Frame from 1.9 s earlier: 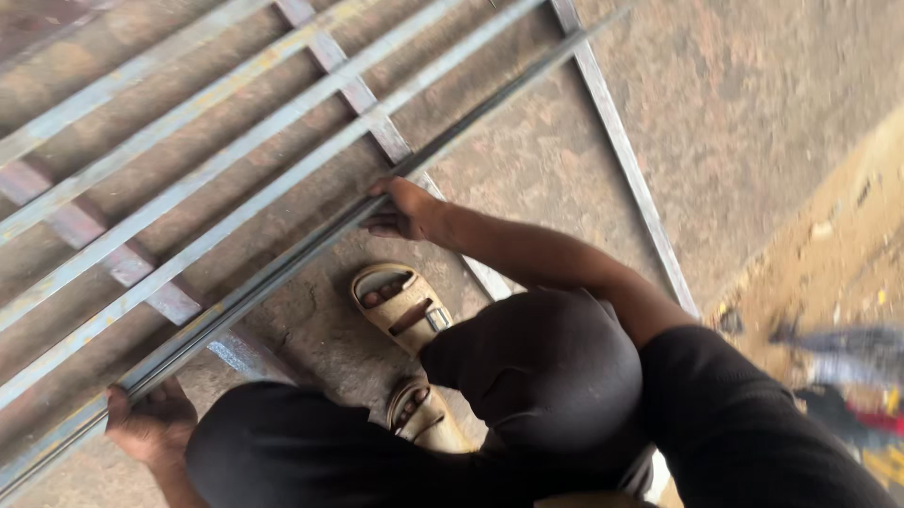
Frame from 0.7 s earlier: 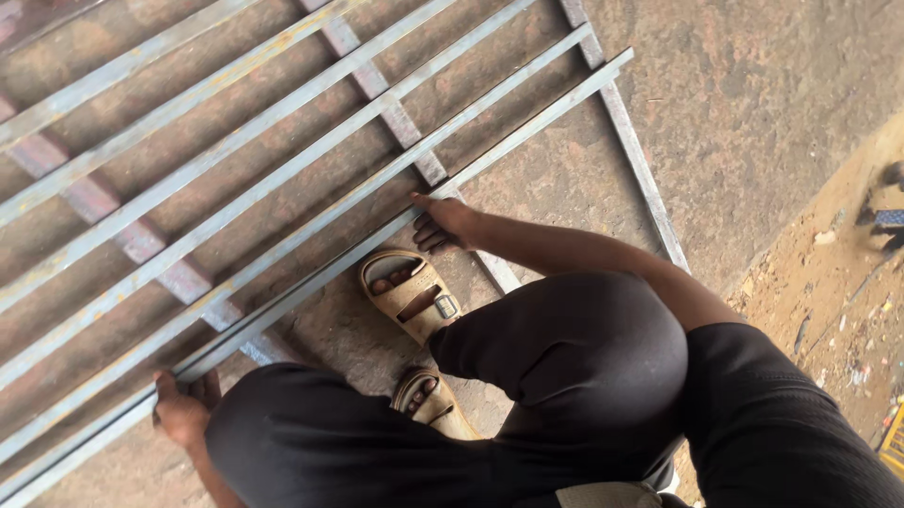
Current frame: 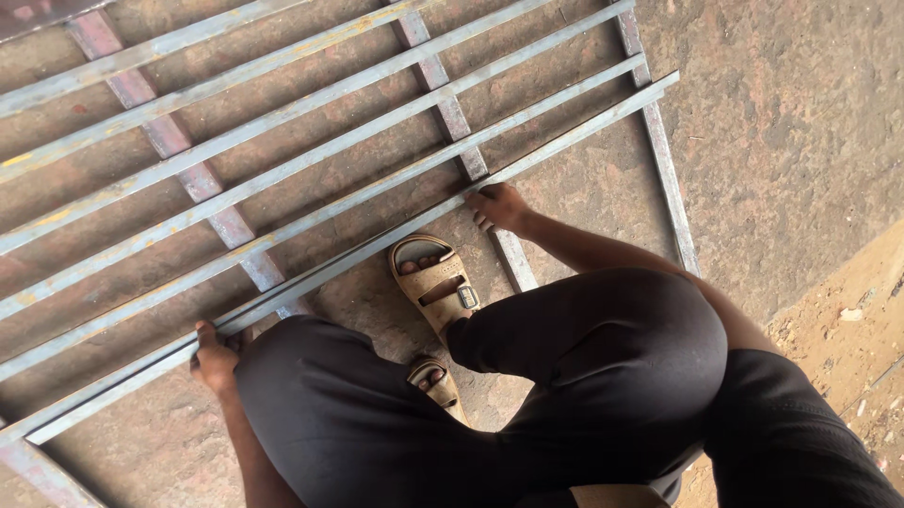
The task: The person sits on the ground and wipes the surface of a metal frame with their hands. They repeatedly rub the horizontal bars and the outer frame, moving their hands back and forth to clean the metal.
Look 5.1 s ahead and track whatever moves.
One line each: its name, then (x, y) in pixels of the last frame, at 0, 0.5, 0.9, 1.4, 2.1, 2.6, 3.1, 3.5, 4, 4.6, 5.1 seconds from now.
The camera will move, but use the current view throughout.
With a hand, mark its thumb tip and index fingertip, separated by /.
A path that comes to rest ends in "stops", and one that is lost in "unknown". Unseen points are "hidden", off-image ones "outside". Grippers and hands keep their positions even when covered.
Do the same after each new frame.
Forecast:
flat steel bar with rust spots: (353, 196) (353, 196) (353, 196) (351, 189) (356, 177) (353, 167) (351, 161) stops
flat steel bar with yellowed end: (370, 243) (374, 236) (378, 245) (377, 223) (377, 223) (377, 223) (377, 223) (377, 223) (368, 220) (368, 223) (361, 194)
flat blue-grey steel bar: (377, 247) (382, 239) (385, 247) (383, 226) (383, 226) (383, 226) (383, 226) (383, 226) (373, 224) (372, 222) (365, 193)
left hand: (197, 323)/(212, 328) (210, 318)/(212, 329) (203, 323)/(211, 328) (179, 316)/(177, 339) (218, 268)/(169, 274) (208, 249)/(147, 269) (215, 240)/(151, 252) (202, 240)/(148, 246) (252, 301)/(215, 294) (225, 304)/(207, 293) (185, 300)/(163, 292)
right hand: (466, 193)/(469, 207) (548, 296)/(558, 296) (558, 305)/(563, 296) (464, 129)/(455, 110) (499, 100)/(494, 86) (499, 91)/(495, 79) (504, 84)/(502, 74) (483, 103)/(487, 87) (465, 175)/(470, 141) (523, 141)/(522, 136) (489, 114)/(488, 108)

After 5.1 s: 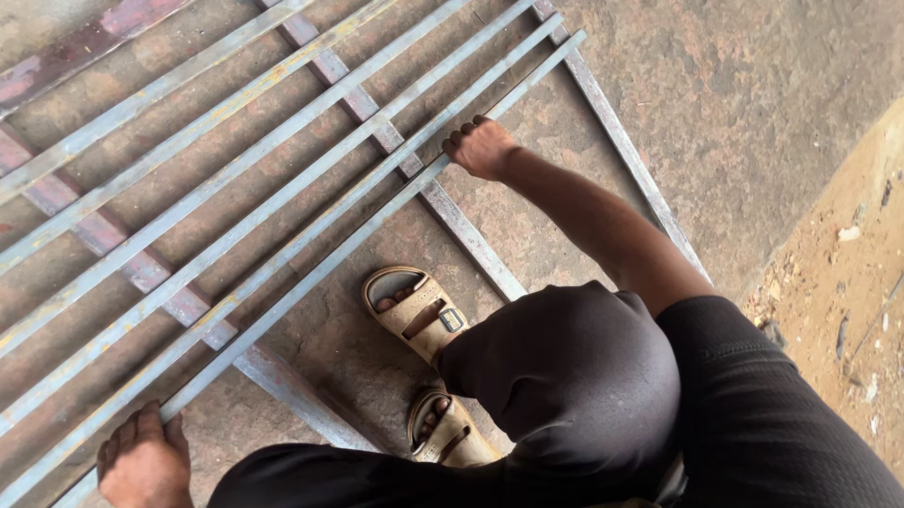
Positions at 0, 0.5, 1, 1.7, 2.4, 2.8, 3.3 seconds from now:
flat blue-grey steel bar: (340, 255) (331, 255) (333, 257) (371, 282) (376, 300) (372, 311) (372, 311)
left hand: (170, 421)/(144, 418) (163, 427)/(135, 422) (170, 426)/(144, 424) (189, 456)/(176, 447) (227, 454)/(199, 443) (158, 455)/(99, 469) (144, 454)/(90, 469)
right hand: (453, 150)/(450, 143) (453, 159)/(464, 157) (454, 151)/(466, 152) (484, 186)/(482, 184) (478, 213)/(474, 193) (468, 199)/(467, 169) (453, 207)/(454, 163)

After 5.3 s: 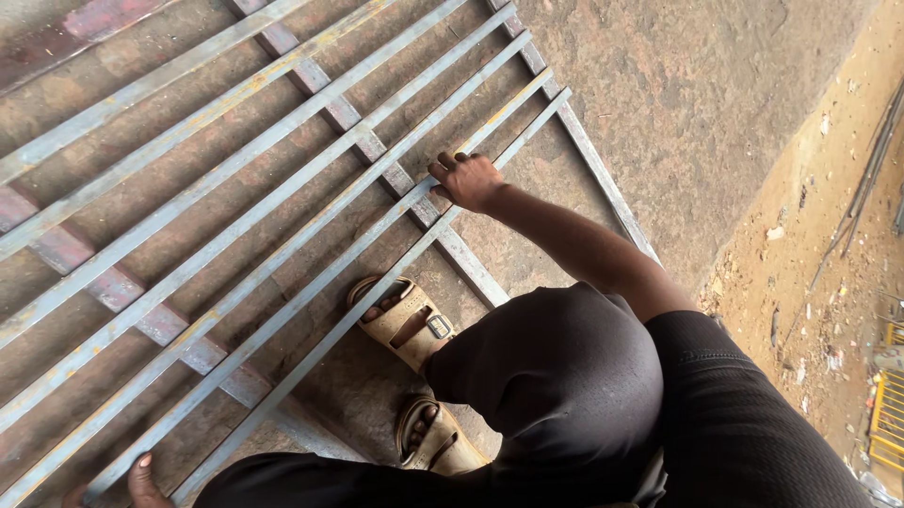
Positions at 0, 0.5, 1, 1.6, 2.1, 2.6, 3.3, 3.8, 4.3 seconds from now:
flat blue-grey steel bar: (356, 315) (356, 315) (364, 312) (361, 306) (359, 295) (358, 295) (349, 297) (341, 293) (341, 293)
flat blue-grey steel bar: (260, 212) (260, 212) (260, 212) (260, 212) (260, 212) (260, 212) (260, 212) (260, 212) (235, 191)
right hand: (431, 192)/(440, 169) (428, 192)/(433, 167) (452, 229)/(459, 199) (465, 200)/(465, 186) (464, 197)/(464, 178) (461, 195)/(465, 175) (468, 186)/(457, 160) (438, 178)/(439, 128) (384, 192)/(367, 123)

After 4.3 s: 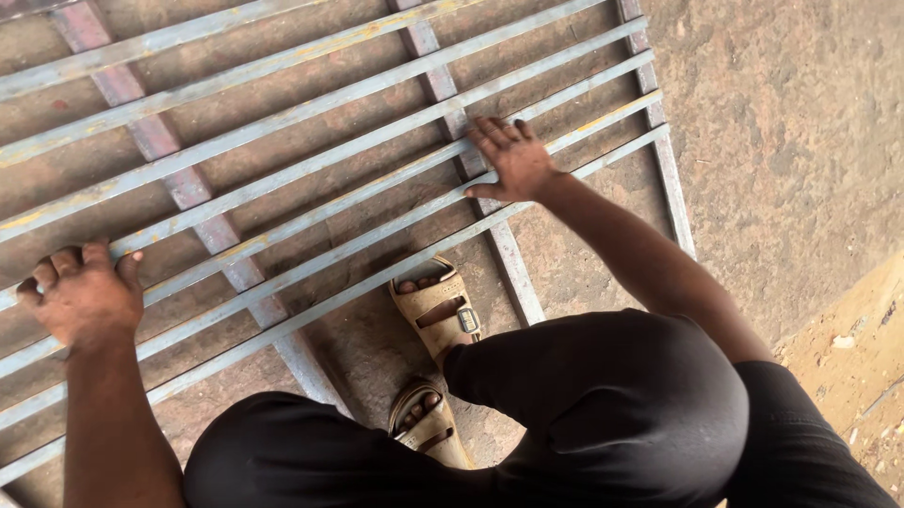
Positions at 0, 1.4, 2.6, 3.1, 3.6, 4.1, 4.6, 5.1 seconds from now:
flat steel bar with rust spots: (353, 199) (364, 202) (362, 212) (355, 219) stops
flat blue-grey steel bar: (332, 155) (342, 171) stops
left hand: (138, 257)/(97, 251) (174, 320)/(136, 315) (194, 307)/(156, 311) (204, 302)/(155, 312) stops
right hand: (467, 196)/(471, 127) (500, 158)/(515, 116) (476, 189)/(499, 134) stops

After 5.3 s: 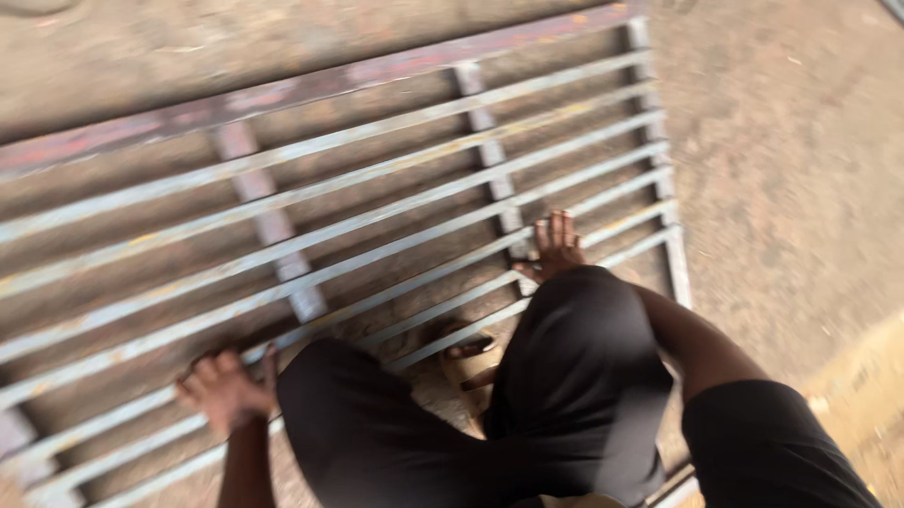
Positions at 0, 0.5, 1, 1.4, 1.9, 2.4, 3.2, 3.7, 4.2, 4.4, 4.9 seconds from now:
flat pale grey steel bar: (360, 133) (360, 133) (360, 133) (360, 133) (360, 133) (385, 146) (382, 144) (381, 123) stops
left hand: (271, 346)/(224, 354) (270, 348)/(222, 358) (275, 365)/(224, 373) (288, 376)/(238, 387) (247, 295)/(200, 304) (273, 202)/(229, 195) (269, 196)/(226, 193) (264, 169)/(212, 157) (263, 170)/(220, 158) (263, 169)/(219, 157) (270, 172)/(183, 157)
right hand: (515, 263)/(540, 218) (528, 219)/(549, 186) (490, 120)/(516, 99) (499, 103)/(515, 84) (493, 111)/(506, 91) (493, 108)/(506, 88) (490, 104)/(500, 84) (496, 98)/(509, 76) (490, 96)/(513, 75) (490, 93)/(514, 71) (484, 87)/(510, 66)

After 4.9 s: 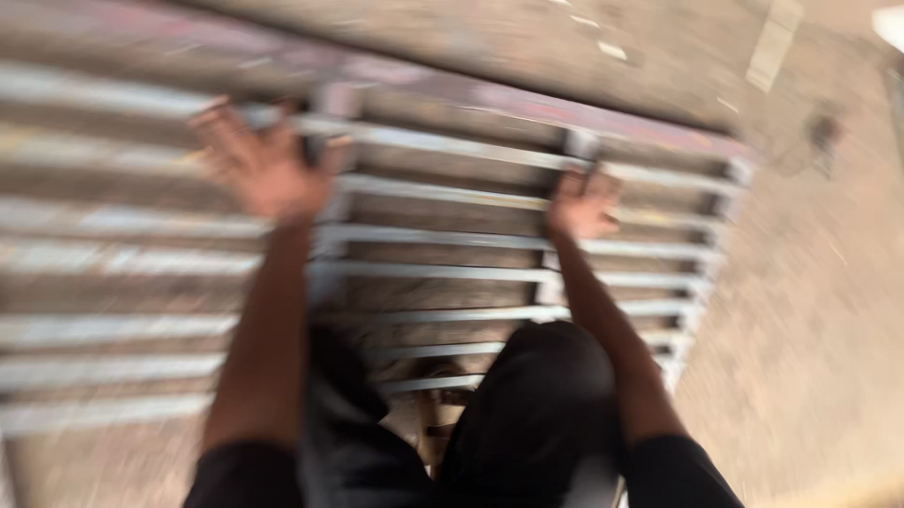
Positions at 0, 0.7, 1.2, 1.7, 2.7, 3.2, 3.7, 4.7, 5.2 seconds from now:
left hand: (341, 141)/(269, 86) (334, 158)/(279, 116) (346, 163)/(275, 110) (366, 195)/(292, 176) (360, 189)/(285, 175) (359, 189)/(281, 173) (363, 183)/(288, 166) (362, 173)/(294, 126) (356, 179)/(285, 155)
right hand: (571, 166)/(602, 159) (574, 183)/(604, 176) (566, 184)/(600, 180) (545, 188)/(596, 181) (522, 216)/(584, 195) (523, 217)/(586, 197) (525, 211)/(587, 190) (530, 213)/(591, 205) (533, 210)/(587, 197)

